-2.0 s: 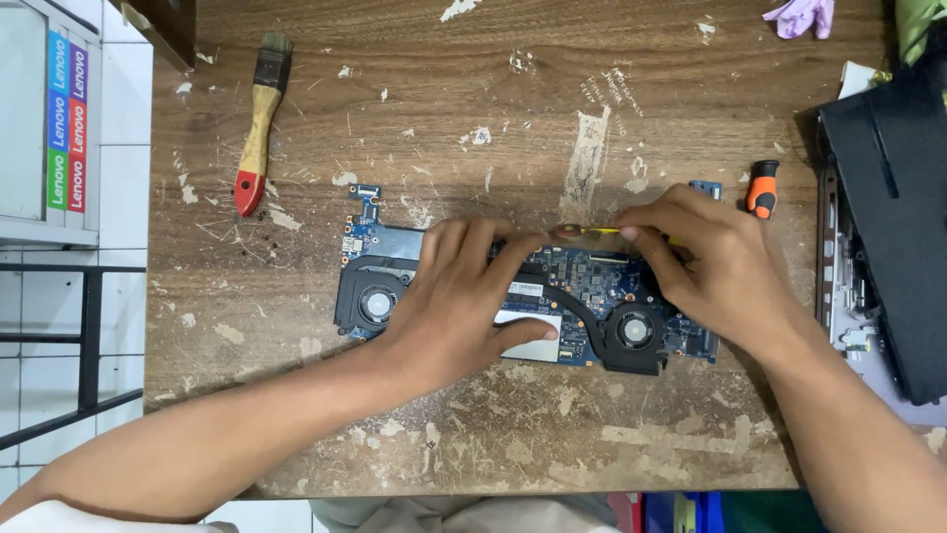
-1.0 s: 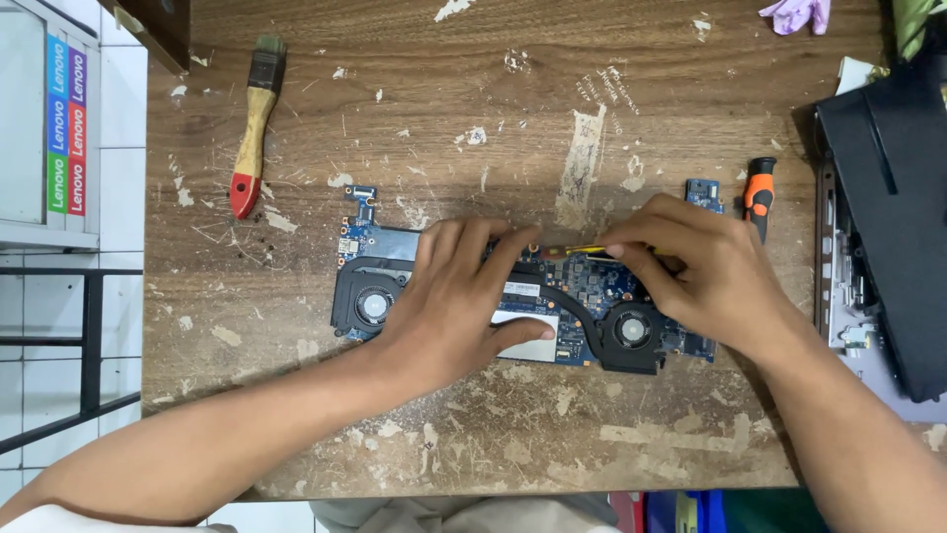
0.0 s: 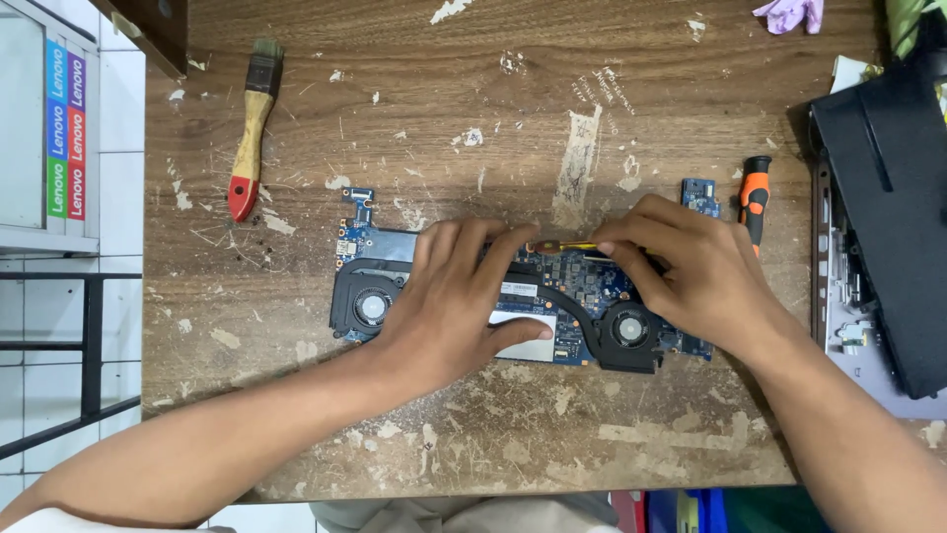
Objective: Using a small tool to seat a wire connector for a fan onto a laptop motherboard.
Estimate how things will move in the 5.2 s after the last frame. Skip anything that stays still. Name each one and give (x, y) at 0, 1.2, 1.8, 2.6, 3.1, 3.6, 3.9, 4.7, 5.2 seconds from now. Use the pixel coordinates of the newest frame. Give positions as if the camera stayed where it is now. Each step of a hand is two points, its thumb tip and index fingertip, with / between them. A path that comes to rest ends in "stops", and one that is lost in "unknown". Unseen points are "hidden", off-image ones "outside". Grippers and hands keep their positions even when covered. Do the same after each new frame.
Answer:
blue laptop motherboard with two fans: (519, 293) (484, 283) (468, 298) stops
yellow tweezers with brown pad at the tip: (605, 246) (636, 218) (623, 231) (617, 239) (606, 250) (596, 250) (593, 253) (603, 248) (609, 258)
left hand: (550, 336)/(532, 230) (507, 306)/(484, 208) (536, 350)/(540, 245) (532, 354)/(540, 255) (539, 358)/(527, 230) stops
right hand: (610, 242)/(596, 242) (638, 217)/(629, 214) (624, 231)/(616, 223) (620, 239)/(613, 231) (609, 252)/(601, 239) (601, 248)/(593, 242) (599, 249)/(590, 242) (611, 248)/(602, 239) (611, 261)/(602, 255)

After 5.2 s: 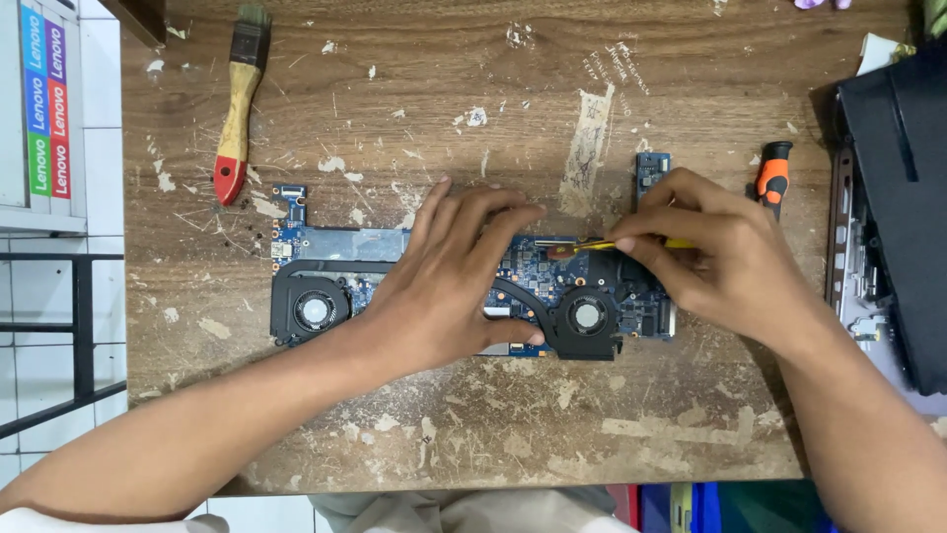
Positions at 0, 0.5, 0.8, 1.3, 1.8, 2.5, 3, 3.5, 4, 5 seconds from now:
yellow tweezers with brown pad at the tip: (620, 244) (611, 234) (610, 232) (608, 244) (603, 243) (650, 201) (727, 187) (674, 241) (672, 230) (701, 221)
left hand: (541, 347)/(536, 212) (541, 347)/(536, 212) (542, 347)/(536, 213) (541, 347)/(536, 212) (543, 347)/(535, 213) (535, 346)/(543, 219) (536, 346)/(556, 236) stops
right hand: (622, 248)/(612, 240) (616, 233)/(608, 226) (621, 227)/(610, 222) (612, 246)/(603, 238) (607, 244)/(605, 237) (664, 193)/(656, 191) (734, 181)/(730, 181) (682, 247)/(674, 239) (678, 233)/(668, 222) (710, 224)/(702, 219)

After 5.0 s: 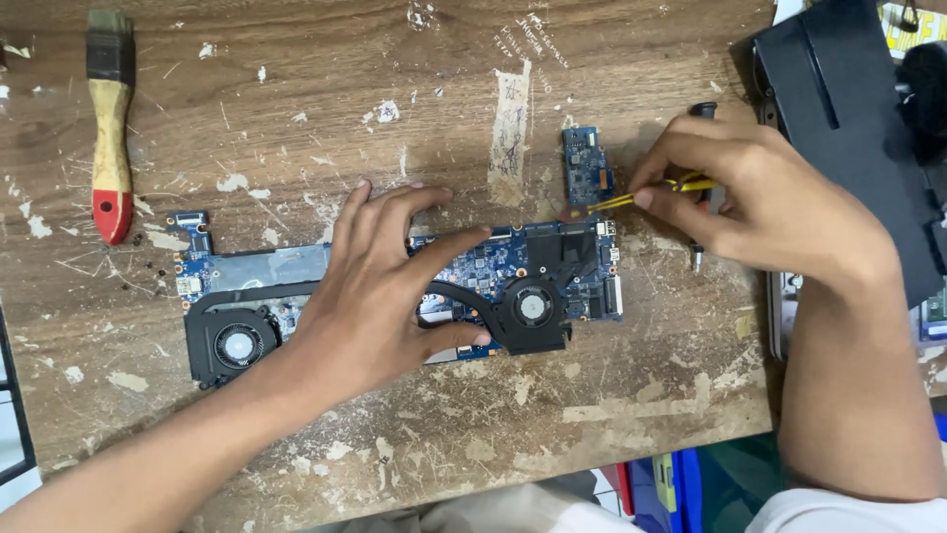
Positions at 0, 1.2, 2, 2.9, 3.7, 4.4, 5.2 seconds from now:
blue laptop motherboard with two fans: (402, 299) (410, 322) (411, 242) (330, 180) (325, 155) (325, 121) (324, 106)
yellow tweezers with brown pad at the tip: (636, 197) (609, 201) (641, 249) (535, 282) (543, 277) (541, 255) (536, 237)
left hand: (488, 347)/(488, 232) (488, 405)/(513, 290) (431, 358)/(513, 302) (483, 372)/(475, 247) (460, 343)/(463, 278) (454, 313)/(458, 258) (448, 299)/(457, 245)
right hand: (645, 199)/(637, 194) (619, 217)/(567, 190) (664, 268)/(620, 254) (537, 289)/(518, 268) (535, 290)/(520, 262) (530, 269)/(518, 237) (526, 247)/(513, 225)

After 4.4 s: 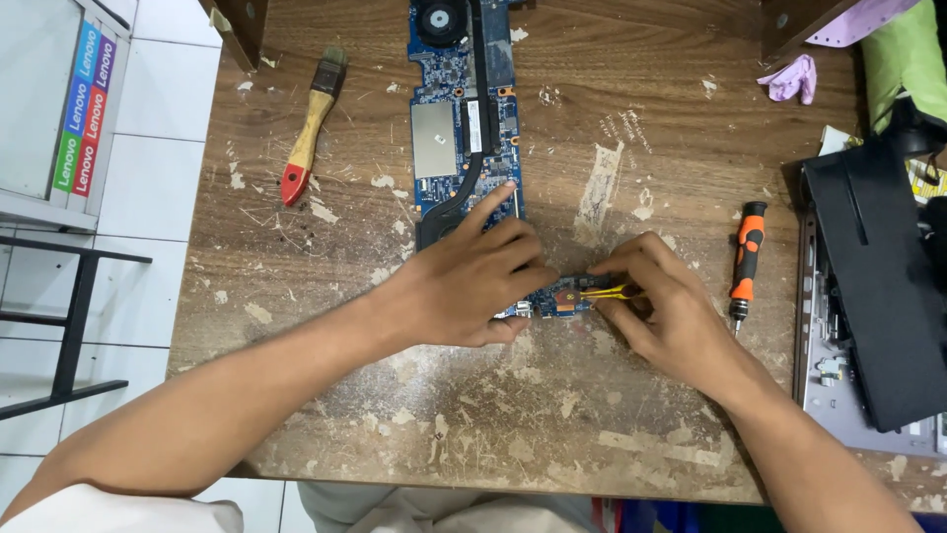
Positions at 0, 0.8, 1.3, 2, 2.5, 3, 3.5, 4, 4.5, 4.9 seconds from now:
blue laptop motherboard with two fans: (471, 154) (473, 143) (472, 148) (477, 159) (482, 174) stops
yellow tweezers with brown pad at the tip: (608, 293) (606, 278) (626, 273) (603, 295) (598, 305) (610, 276) (585, 298) (596, 296) (583, 314) (592, 300)
left hand: (529, 323)/(541, 280) (528, 310)/(543, 270) (530, 313)/(543, 270) (534, 319)/(545, 283) (527, 336)/(550, 296) (528, 339)/(561, 246) (518, 346)/(563, 238) (517, 352)/(559, 233) stops
right hand: (596, 303)/(592, 275) (595, 286)/(589, 265) (626, 266)/(646, 274) (597, 294)/(619, 290) (593, 304)/(616, 294) (604, 274)/(631, 271) (581, 302)/(596, 285) (604, 301)/(607, 285) (592, 324)/(588, 305) (598, 311)/(597, 298)

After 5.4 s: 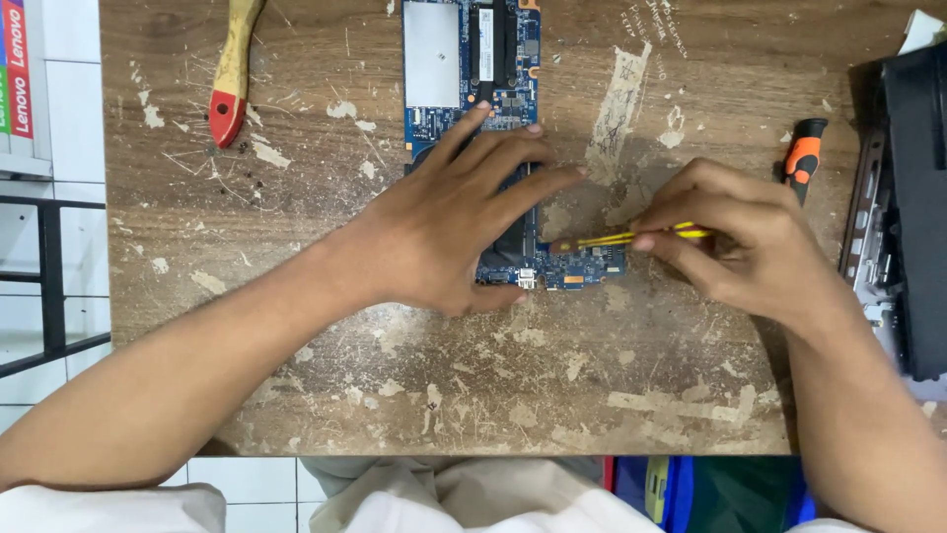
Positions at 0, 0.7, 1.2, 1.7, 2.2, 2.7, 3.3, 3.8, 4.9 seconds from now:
blue laptop motherboard with two fans: (472, 92) (477, 91) (483, 107) (480, 116) (478, 114) (479, 112) (469, 98) (470, 92) (474, 86)
yellow tweezers with brown pad at the tip: (629, 237) (627, 236) (637, 229) (652, 218) (643, 218) (631, 244) (636, 246) (640, 233) (681, 237)
left hand: (522, 311)/(578, 174) (517, 309)/(578, 179) (526, 314)/(579, 193) (527, 272)/(571, 185) (518, 271)/(569, 190) (477, 200)/(553, 170) (476, 153)/(525, 139) (493, 158)/(517, 152) (494, 170)/(509, 166)
right hand: (639, 245)/(637, 236) (635, 240)/(635, 234) (621, 219)/(652, 221) (640, 211)/(672, 217) (623, 218)/(657, 216) (616, 246)/(643, 240) (625, 246)/(644, 245) (631, 229)/(655, 231) (674, 240)/(699, 234)

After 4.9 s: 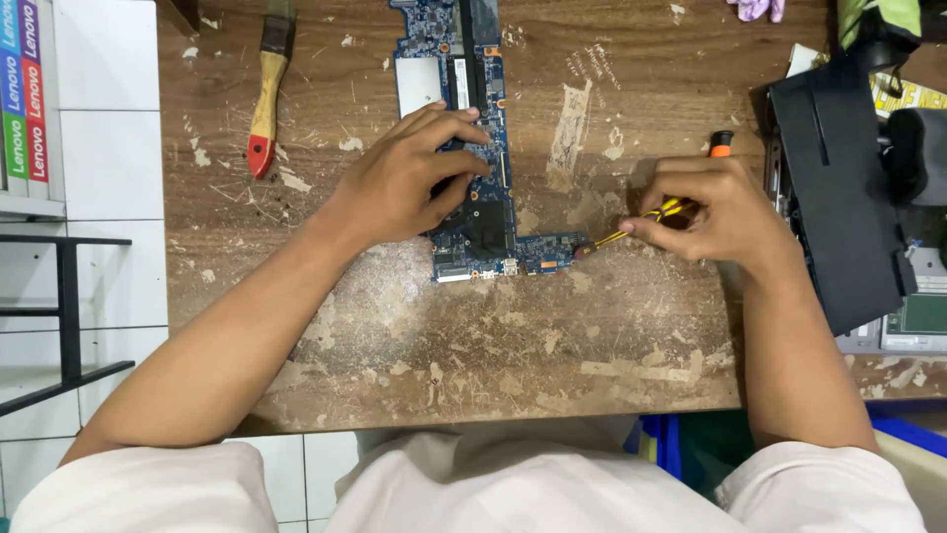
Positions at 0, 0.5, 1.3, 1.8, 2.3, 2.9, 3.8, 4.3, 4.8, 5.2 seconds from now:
yellow tweezers with brown pad at the tip: (629, 227) (630, 232) (642, 221) (637, 223) (637, 255) (603, 275) (589, 270) (590, 283) stops
left hand: (476, 181)/(487, 177) (477, 182)/(491, 176) (472, 183)/(490, 182) (478, 180)/(495, 177) (491, 190)/(500, 179) (537, 298)/(556, 255) (535, 277)/(554, 246) stops
right hand: (623, 229)/(643, 223) (624, 234)/(644, 229) (629, 216)/(659, 212) (628, 224)/(660, 216) (633, 255)/(653, 254) (602, 299)/(598, 275) (588, 302)/(578, 285) (594, 310)/(585, 294) (583, 301)/(576, 286) (589, 310)/(578, 293)

